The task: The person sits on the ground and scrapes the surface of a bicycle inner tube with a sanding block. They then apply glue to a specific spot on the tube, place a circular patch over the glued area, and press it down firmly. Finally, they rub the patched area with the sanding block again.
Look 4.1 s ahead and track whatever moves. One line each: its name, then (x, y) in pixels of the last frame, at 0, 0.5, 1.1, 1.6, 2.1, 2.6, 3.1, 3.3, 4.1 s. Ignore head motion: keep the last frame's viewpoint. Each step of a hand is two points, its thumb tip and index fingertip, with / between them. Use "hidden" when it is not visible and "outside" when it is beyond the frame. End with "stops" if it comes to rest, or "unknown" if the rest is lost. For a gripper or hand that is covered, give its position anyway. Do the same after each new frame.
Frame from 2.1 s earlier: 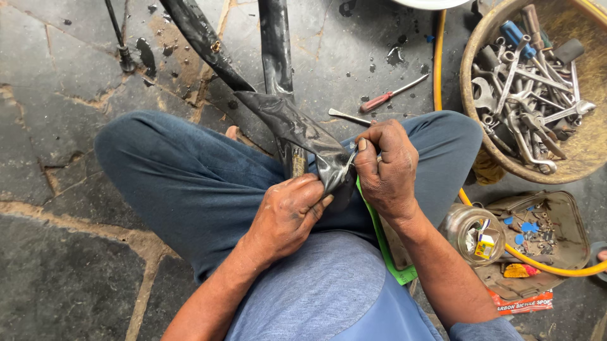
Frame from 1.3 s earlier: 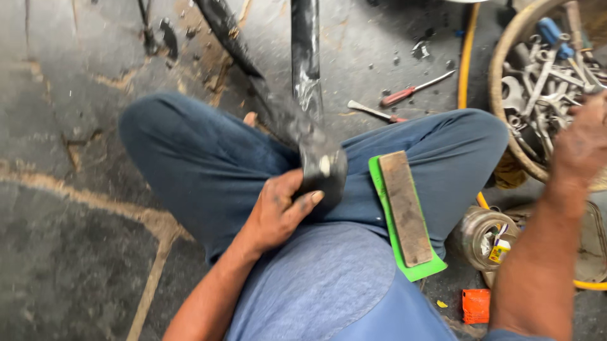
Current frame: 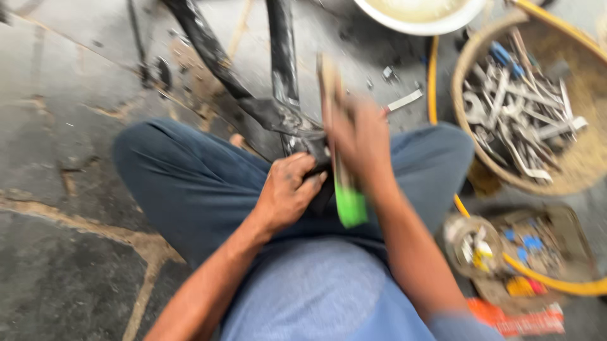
black bicycle inner tube: (292, 121) (283, 124) (311, 121) (313, 109) (290, 123) (292, 125) (307, 120) (297, 117) (293, 113)
sanding block with green-backed sandpaper: (340, 142) (338, 98) (388, 171) (431, 131) (347, 139) (365, 82) (391, 127) (355, 166) (351, 193)
left hand: (325, 174)/(317, 170) (322, 168)/(323, 159) (321, 170)/(328, 151) (322, 166)/(328, 160) (322, 176)/(319, 169) (325, 170)/(326, 163) (320, 156)/(321, 148) (326, 172)/(325, 165) (315, 165)/(320, 150)
right hand: (331, 119)/(345, 95) (342, 88)/(360, 67) (373, 141)/(378, 116) (430, 118)/(404, 101) (339, 106)/(350, 83) (355, 66)/(366, 45) (372, 103)/(389, 72) (342, 146)/(347, 114) (341, 185)/(344, 148)

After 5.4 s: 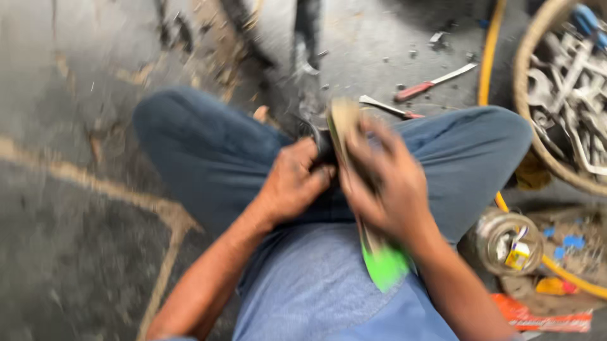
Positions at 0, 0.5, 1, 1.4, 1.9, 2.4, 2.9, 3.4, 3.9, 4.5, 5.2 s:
black bicycle inner tube: (299, 109) (294, 119) (289, 115) (287, 122) (311, 124) (308, 132) (310, 155) (293, 134) (297, 133) (292, 119) (279, 118)
sanding block with green-backed sandpaper: (360, 189) (348, 110) (341, 88) (407, 222) (396, 242) (396, 242) (396, 242) (396, 242) (407, 214) (370, 236) (358, 122)
left hand: (328, 174)/(334, 154) (327, 180)/(318, 169) (322, 183)/(317, 166) (302, 173)/(310, 150) (325, 183)/(333, 168) (328, 199)/(322, 188) (328, 236)/(335, 225) (304, 202)/(302, 166) (312, 201)/(310, 169) (318, 172)/(319, 160) (317, 155)/(298, 156)
right hand: (347, 165)/(351, 132) (344, 95)/(355, 65) (330, 70)/(342, 41) (389, 223)/(397, 180) (355, 188)/(358, 169) (360, 169)/(362, 164) (397, 122)/(397, 126) (427, 175)/(457, 155) (389, 207)/(412, 161) (356, 184)/(369, 134) (370, 46)/(404, 22)

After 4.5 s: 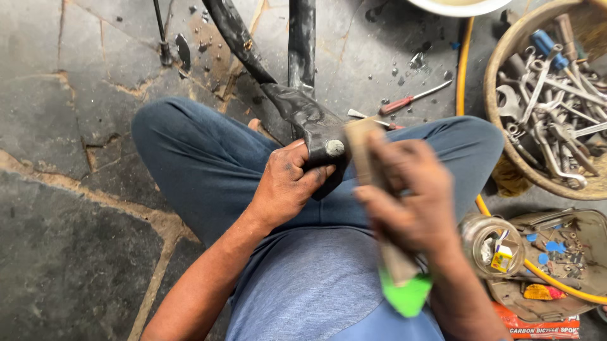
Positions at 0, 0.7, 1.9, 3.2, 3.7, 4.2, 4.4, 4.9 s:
black bicycle inner tube: (308, 117) (295, 117) (325, 117) (317, 110) (329, 112) (338, 102) (320, 116) (335, 120)
sanding block with green-backed sandpaper: (383, 210) (377, 107) (405, 115) (410, 164) (421, 141) (414, 204) (405, 101) (434, 109)
left hand: (330, 168)/(331, 158) (328, 154)/(310, 154) (359, 170)/(352, 164) (328, 152)/(316, 148) (340, 151)/(335, 148) (350, 162)/(354, 154) (350, 164)/(355, 154) (345, 158)/(347, 149)
right hand: (365, 181)/(379, 135) (383, 55)/(414, 36) (397, 77)/(417, 64) (397, 132)/(406, 102) (412, 90)/(409, 97) (394, 150)/(398, 129) (389, 71)/(403, 56) (419, 76)/(440, 50)

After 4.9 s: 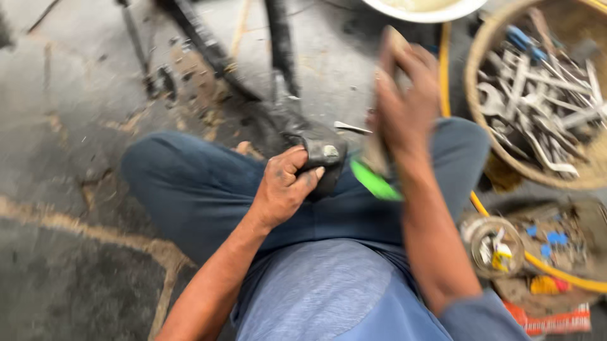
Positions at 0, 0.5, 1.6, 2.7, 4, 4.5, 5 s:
black bicycle inner tube: (302, 128) (290, 121) (294, 128) (276, 131) (278, 134) (286, 132) (292, 130)
sanding block with green-backed sandpaper: (382, 116) (387, 136) (407, 116) (335, 95) (339, 92) (369, 122) (373, 175)
left hand: (317, 165)/(318, 155) (304, 168)/(302, 141) (306, 172)/(305, 160) (312, 177)/(301, 175) (307, 180)/(307, 167) (298, 176)/(305, 159) (300, 183)/(290, 153)
right hand: (378, 73)/(395, 43) (373, 100)/(368, 81) (400, 81)/(404, 60) (330, 65)/(344, 46) (337, 67)/(348, 47) (356, 76)/(369, 65) (354, 122)/(357, 108)

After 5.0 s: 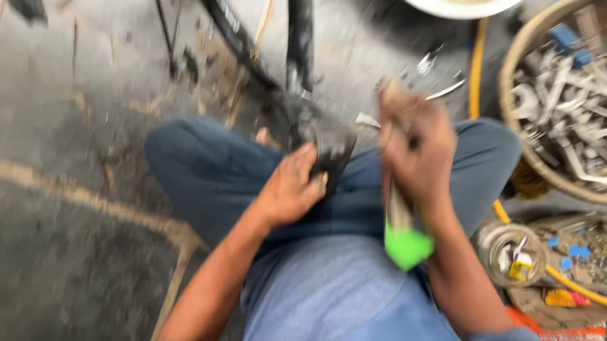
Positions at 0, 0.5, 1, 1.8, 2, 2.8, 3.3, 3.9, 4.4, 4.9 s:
black bicycle inner tube: (315, 123) (288, 118) (297, 114) (316, 121) (302, 122) (311, 113) (300, 115) (295, 125) (303, 122) (309, 121)
sanding block with green-backed sandpaper: (396, 175) (451, 137) (356, 208) (411, 162) (364, 147) (372, 194) (354, 157) (359, 84) (378, 102) (403, 143)
left hand: (320, 177)/(312, 146) (300, 179)/(300, 160) (310, 168)/(311, 144) (332, 175)/(328, 157) (336, 176)/(330, 165) (332, 173)/(329, 158) (335, 172)/(328, 139) (324, 176)/(316, 161) (324, 176)/(320, 166) (323, 171)/(319, 161)
right hand: (381, 119)/(386, 104) (442, 94)/(428, 89) (342, 175)/(346, 141) (393, 106)/(401, 94) (358, 102)/(368, 79) (365, 134)/(375, 104) (343, 113)/(350, 90) (358, 55)/(372, 30) (365, 61)/(380, 35) (392, 93)/(397, 72)

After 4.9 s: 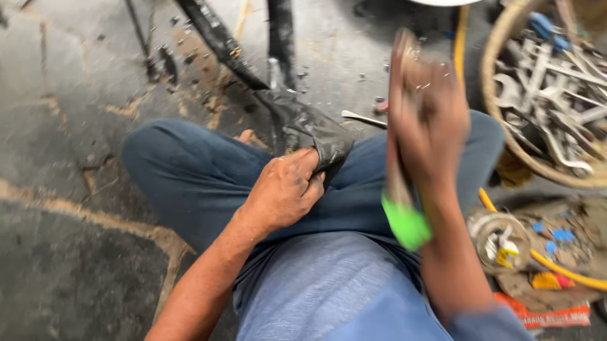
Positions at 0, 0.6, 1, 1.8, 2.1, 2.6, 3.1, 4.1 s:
black bicycle inner tube: (305, 121) (305, 115) (306, 106) (291, 116) (286, 116) (290, 123) (286, 121) (288, 107)
sanding block with green-backed sandpaper: (400, 142) (365, 187) (373, 192) (396, 124) (398, 164) (374, 104) (373, 157) (361, 191)
left hand: (320, 171)/(317, 161) (329, 176)/(321, 168) (330, 177)/(323, 162) (307, 183)/(308, 155) (295, 164)/(304, 142) (301, 166)/(301, 154) (298, 169)/(295, 153) (307, 163)/(299, 155)
right hand: (389, 92)/(394, 71) (348, 135)/(354, 110) (362, 136)/(367, 114) (390, 90)/(392, 68) (384, 126)/(388, 97) (361, 59)/(375, 32) (354, 101)/(367, 80) (343, 152)/(344, 124)

